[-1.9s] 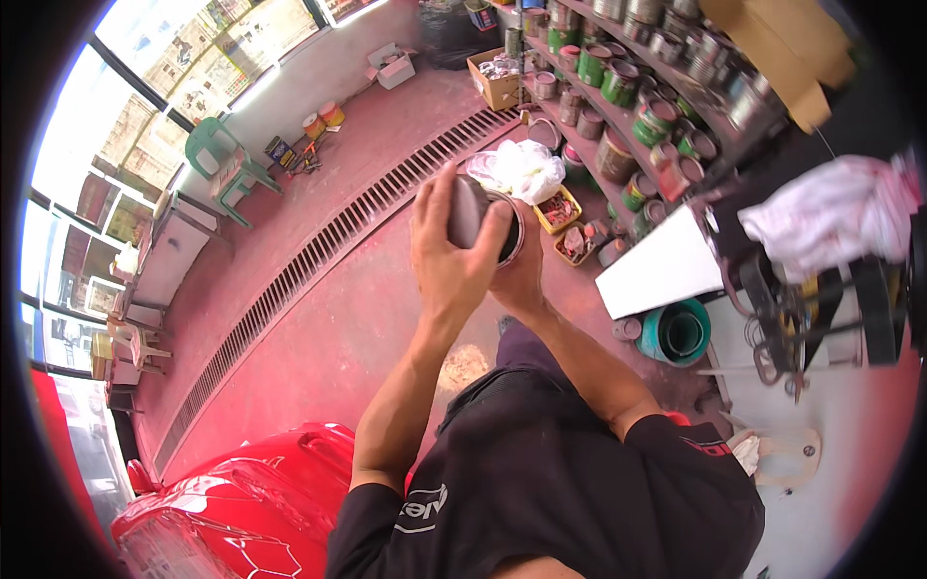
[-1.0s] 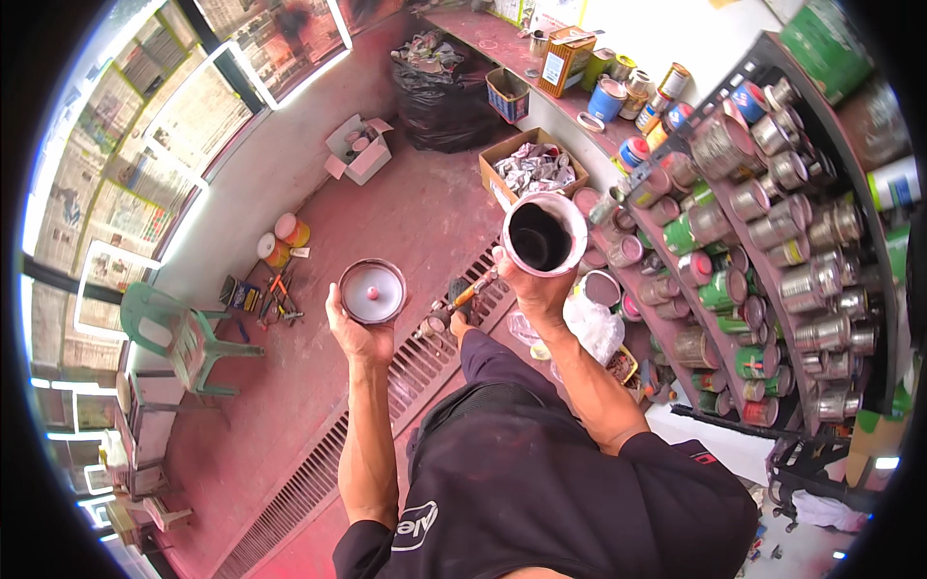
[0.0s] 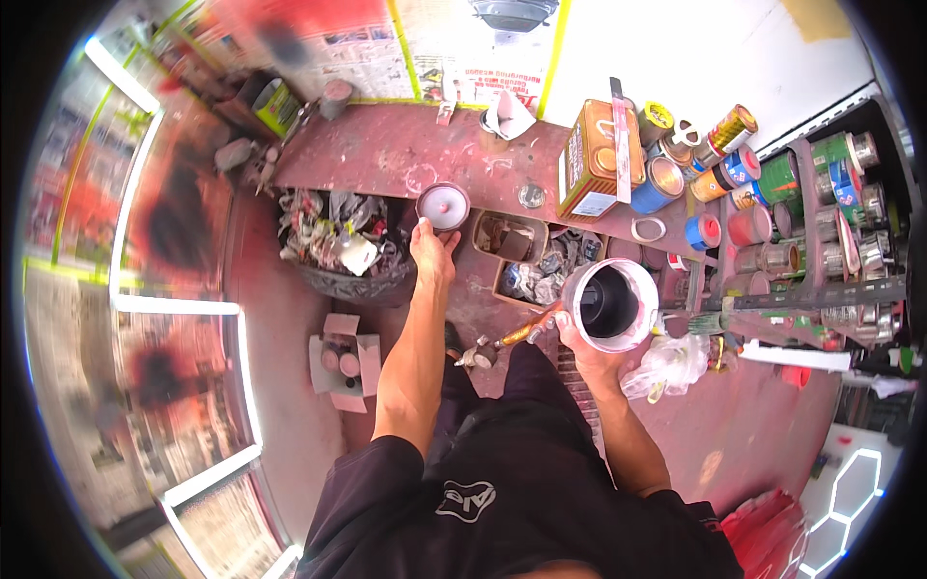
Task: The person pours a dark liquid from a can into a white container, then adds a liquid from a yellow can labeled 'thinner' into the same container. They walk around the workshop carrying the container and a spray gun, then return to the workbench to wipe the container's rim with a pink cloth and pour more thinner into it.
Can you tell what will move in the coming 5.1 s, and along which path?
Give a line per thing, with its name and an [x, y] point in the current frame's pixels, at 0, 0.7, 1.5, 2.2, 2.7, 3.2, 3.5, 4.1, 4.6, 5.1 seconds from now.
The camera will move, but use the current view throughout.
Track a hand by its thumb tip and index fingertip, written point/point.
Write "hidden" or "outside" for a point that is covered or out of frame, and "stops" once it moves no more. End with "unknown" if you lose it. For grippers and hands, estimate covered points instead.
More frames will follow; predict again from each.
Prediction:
orange spray gun with white paint cup: [601, 308] [438, 167] [425, 120] [437, 110] [449, 102] [456, 97] [455, 98] [468, 90] [473, 86] [473, 70]
round gray paint cup lid: [443, 207] [438, 187] [433, 165] stops
white paper paint strainer: [508, 116] [508, 116] [503, 119] [518, 157] [549, 233] [675, 246] [673, 169] [678, 178] stops
left hand: [419, 218]/[428, 217] [403, 237]/[432, 219] [386, 171]/[389, 159] [388, 143]/[382, 117] [392, 123]/[391, 87] [394, 112]/[401, 72] [392, 113]/[398, 74] [404, 102]/[416, 63] [406, 91]/[422, 52] [405, 71]/[424, 34]
right hand: [560, 318]/[585, 295] [413, 181]/[476, 119] [523, 123]/[523, 134] [533, 180]/[534, 183] [564, 263]/[567, 267] [667, 274]/[666, 273] [679, 194]/[679, 199] [576, 220]/[579, 221] [515, 203]/[526, 201] [512, 200]/[512, 197]

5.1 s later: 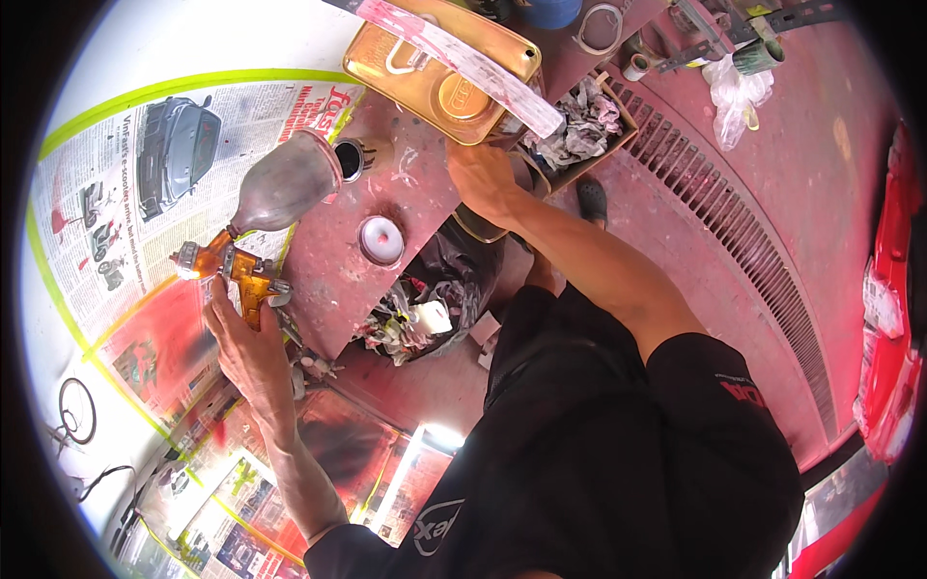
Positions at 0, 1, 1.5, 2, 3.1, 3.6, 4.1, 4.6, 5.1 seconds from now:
orange spray gun with white paint cup: [272, 200] [238, 216] [231, 230] [300, 249] [318, 323] [350, 359] [643, 267] [854, 192] hidden
small metal can lid: [461, 165] [456, 191] [456, 198] [340, 165] [351, 156] [346, 159] [346, 159] hidden hidden
left hand: [259, 303]/[217, 276] [224, 339]/[183, 308] [235, 349]/[194, 327] [364, 299]/[353, 292] [378, 349]/[356, 328] [406, 347]/[415, 332] [662, 309]/[657, 293] [849, 236]/[838, 234] unknown
right hand: [464, 170]/[461, 166] [444, 204]/[455, 169] [455, 215]/[472, 184] [361, 186]/[361, 164] [369, 192]/[374, 178] [414, 238]/[416, 220] [728, 377]/[731, 378] [734, 386]/[725, 393] [829, 344]/[820, 351]

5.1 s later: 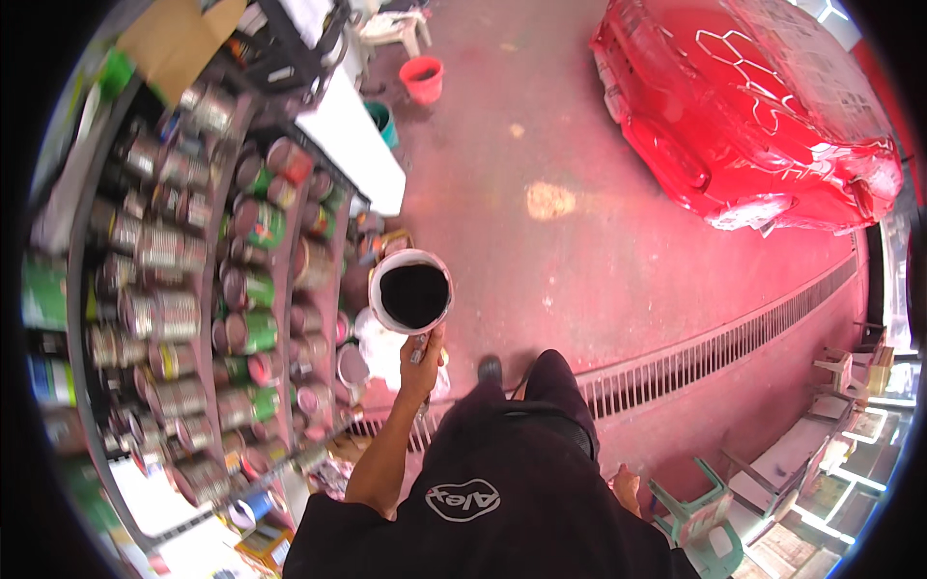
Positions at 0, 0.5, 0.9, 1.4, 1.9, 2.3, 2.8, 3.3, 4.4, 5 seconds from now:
orange spray gun with white paint cup: [411, 297] [416, 130] [421, 50] outside [455, 13] [520, 124] [631, 303] [611, 492] outside outside
long paint-stained stirring stick: [251, 559] [251, 559] [251, 559] [251, 559] [251, 559] [251, 559] [251, 559] [251, 559] [256, 576] [272, 565]
left hand: [437, 326]/[444, 326] [442, 147]/[444, 153] [444, 55]/[444, 62] outside [476, 15]/[465, 28] [546, 110]/[543, 126] [611, 278]/[611, 265] [589, 472]/[587, 465] outside outside
right hand: [618, 464]/[614, 476] [641, 259]/[637, 267] [618, 75]/[624, 88] [566, 29]/[582, 41] outside/[504, 1] [464, 50]/[466, 51] [410, 201]/[412, 195] [351, 498]/[360, 488] [280, 572]/[288, 572] [283, 552]/[290, 555]

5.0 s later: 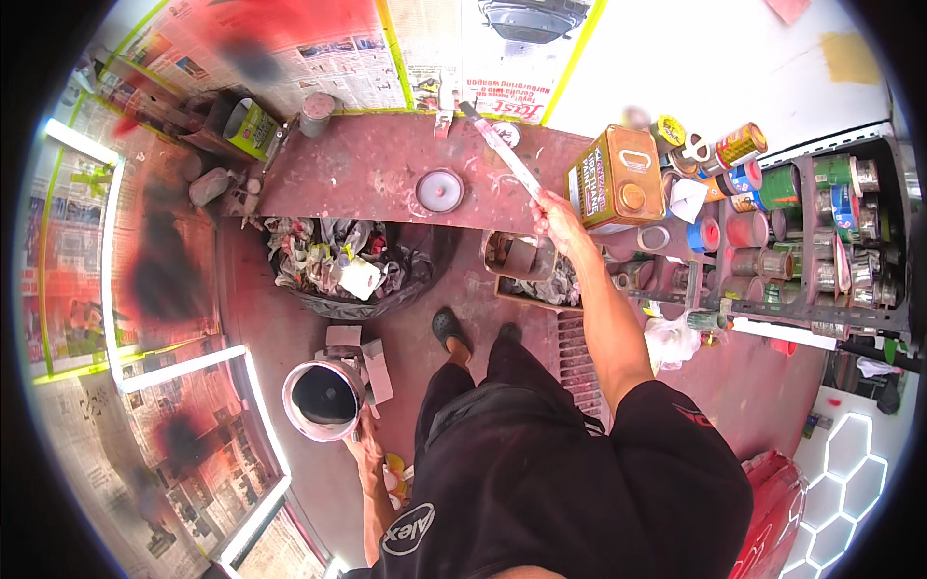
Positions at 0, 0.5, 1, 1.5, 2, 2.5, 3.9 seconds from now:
orange spray gun with white paint cup: [327, 401] [342, 387] [355, 430] [330, 414] [450, 281] [523, 263] [549, 261]
long paint-stained stirring stick: [503, 151] [444, 152] [211, 136] hidden hidden hidden hidden
yellow rectangular thinner can: [618, 179] [618, 179] [618, 179] [618, 179] [616, 181] [663, 234] [663, 250]
left hand: [361, 405]/[364, 398] [367, 405]/[365, 401] [376, 433]/[377, 426] [360, 410]/[363, 404] [438, 315]/[431, 299] [494, 293]/[479, 274] [522, 298]/[511, 279]
right hand: [537, 191]/[532, 205] [516, 192]/[505, 201] [254, 109]/[261, 124] [311, 190]/[318, 196] [598, 210]/[656, 205] [666, 288]/[729, 228] [651, 302]/[714, 258]

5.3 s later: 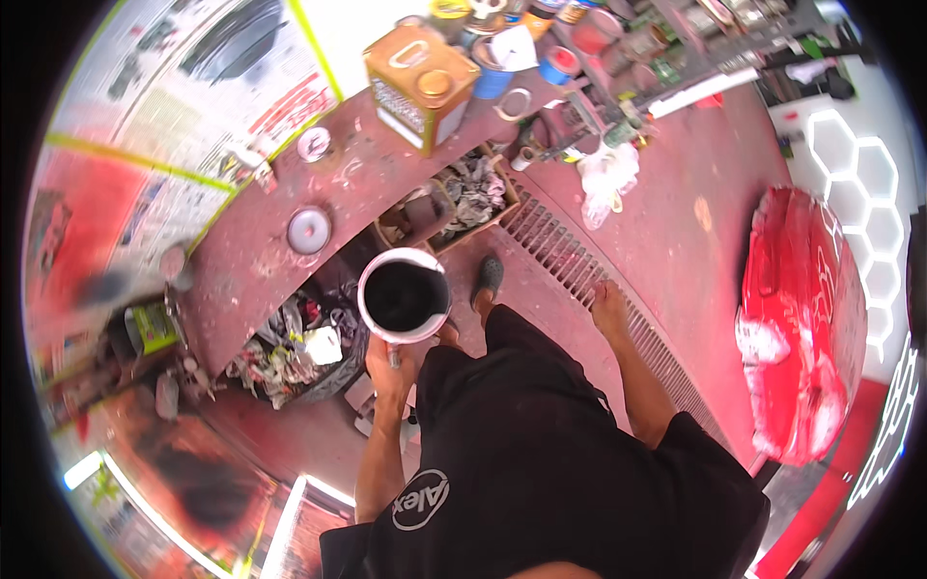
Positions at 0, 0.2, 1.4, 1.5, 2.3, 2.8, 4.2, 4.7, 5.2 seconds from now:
orange spray gun with white paint cup: [403, 300] [406, 269] [712, 221] [719, 208] [766, 169] [784, 139] [768, 81] [773, 92] [775, 105]
left hand: [395, 331]/[392, 318] [413, 313]/[411, 302] [697, 239]/[705, 230] [702, 234]/[709, 226] [761, 176]/[763, 171] [782, 147]/[782, 145] [773, 90]/[772, 90] [774, 96]/[772, 98] [768, 110]/[770, 111]
right hand: [596, 286]/[597, 291] [618, 305]/[617, 309] [646, 398]/[639, 397] [647, 398]/[639, 397] [726, 321]/[719, 324] [778, 261]/[773, 263] [783, 122]/[782, 125] [758, 86]/[757, 86] [722, 81]/[717, 77]

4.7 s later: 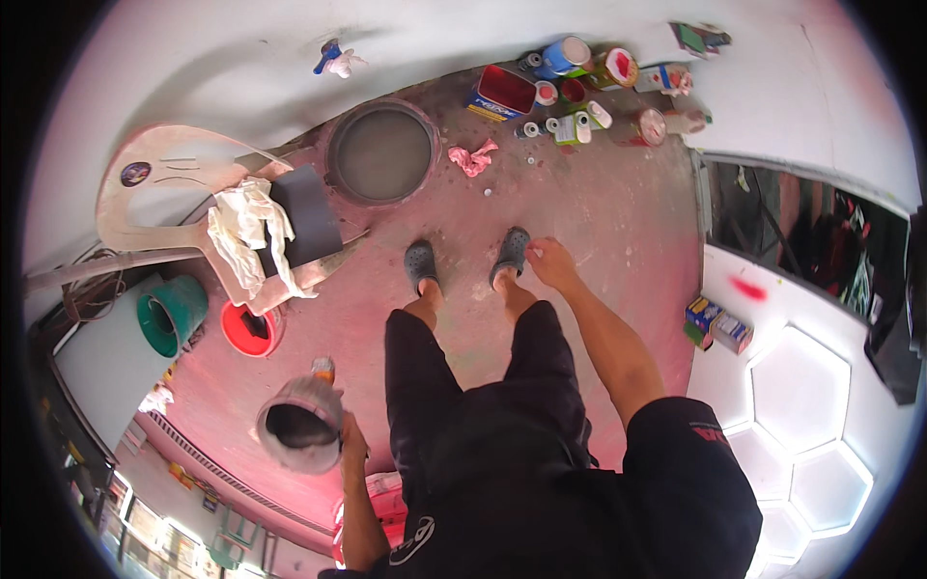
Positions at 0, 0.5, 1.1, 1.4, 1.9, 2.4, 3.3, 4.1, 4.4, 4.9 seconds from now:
orange spray gun with white paint cup: [304, 420] [326, 440] [356, 457] [405, 405] [442, 420] [423, 472] [411, 474] [400, 441] [389, 437] [363, 446]
pink cloth: [472, 158] [472, 158] [520, 189] [550, 231] [377, 533] [386, 550] [405, 530] [459, 528] [441, 565] [334, 556]
left hand: [345, 414]/[348, 411] [372, 405]/[384, 409] [399, 416]/[409, 419] [450, 412]/[445, 410] [455, 455]/[417, 454] [433, 488]/[394, 487] [417, 484]/[379, 487] [417, 460]/[372, 469] [410, 452]/[370, 464] [395, 466]/[384, 463]
right hand: [529, 253]/[530, 249] [471, 183]/[475, 163] [531, 168]/[521, 177] [559, 191]/[546, 203] [444, 535]/[413, 561] [442, 563]/[396, 572] [456, 533]/[402, 544] [454, 536]/[431, 521] [428, 575]/[414, 558] outside

